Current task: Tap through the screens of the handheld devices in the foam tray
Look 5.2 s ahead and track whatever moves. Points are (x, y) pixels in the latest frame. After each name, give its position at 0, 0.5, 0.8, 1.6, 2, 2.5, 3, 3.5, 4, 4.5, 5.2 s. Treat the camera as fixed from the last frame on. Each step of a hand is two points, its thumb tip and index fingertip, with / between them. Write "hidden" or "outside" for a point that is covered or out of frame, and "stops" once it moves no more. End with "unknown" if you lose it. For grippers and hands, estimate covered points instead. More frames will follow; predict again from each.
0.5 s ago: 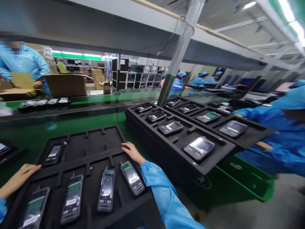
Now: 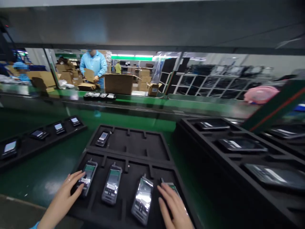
left hand: (81, 184)/(85, 174) (82, 197)/(89, 186) (81, 196)/(87, 186) (81, 194)/(87, 186) (81, 194)/(87, 185) (81, 193)/(87, 186) (81, 193)/(87, 186) (80, 194)/(88, 186) (80, 192)/(87, 185) (81, 192)/(87, 185) (93, 182)/(92, 167)
right hand: (162, 201)/(158, 187) (118, 200)/(115, 189) (120, 201)/(114, 192) unknown

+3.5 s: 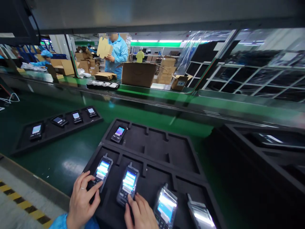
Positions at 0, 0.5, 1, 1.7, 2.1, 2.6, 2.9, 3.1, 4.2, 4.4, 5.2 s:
left hand: (94, 188)/(102, 182) (95, 187)/(102, 182) (95, 188)/(101, 182) (107, 179)/(106, 164) (100, 175)/(99, 164) (100, 179)/(100, 170) (101, 181)/(104, 173) (101, 180)/(103, 169) (100, 179)/(101, 167) stops
right hand: (131, 205)/(128, 196) (131, 206)/(128, 196) (131, 205)/(128, 195) (134, 190)/(136, 176) (131, 189)/(133, 176) (134, 191)/(135, 178) (136, 192)/(135, 181) (135, 193)/(132, 183) stops

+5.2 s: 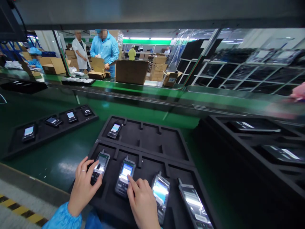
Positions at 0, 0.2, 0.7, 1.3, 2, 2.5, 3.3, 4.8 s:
left hand: (99, 173)/(98, 162) (99, 173)/(98, 162) (99, 173)/(99, 162) (98, 173)/(98, 163) (98, 172)/(98, 162) (143, 214)/(152, 208) (147, 223)/(156, 218) unknown
right hand: (131, 183)/(128, 175) (132, 183)/(130, 174) (131, 183)/(128, 174) (132, 183)/(129, 174) (190, 194)/(192, 181) outside/(210, 221) outside outside

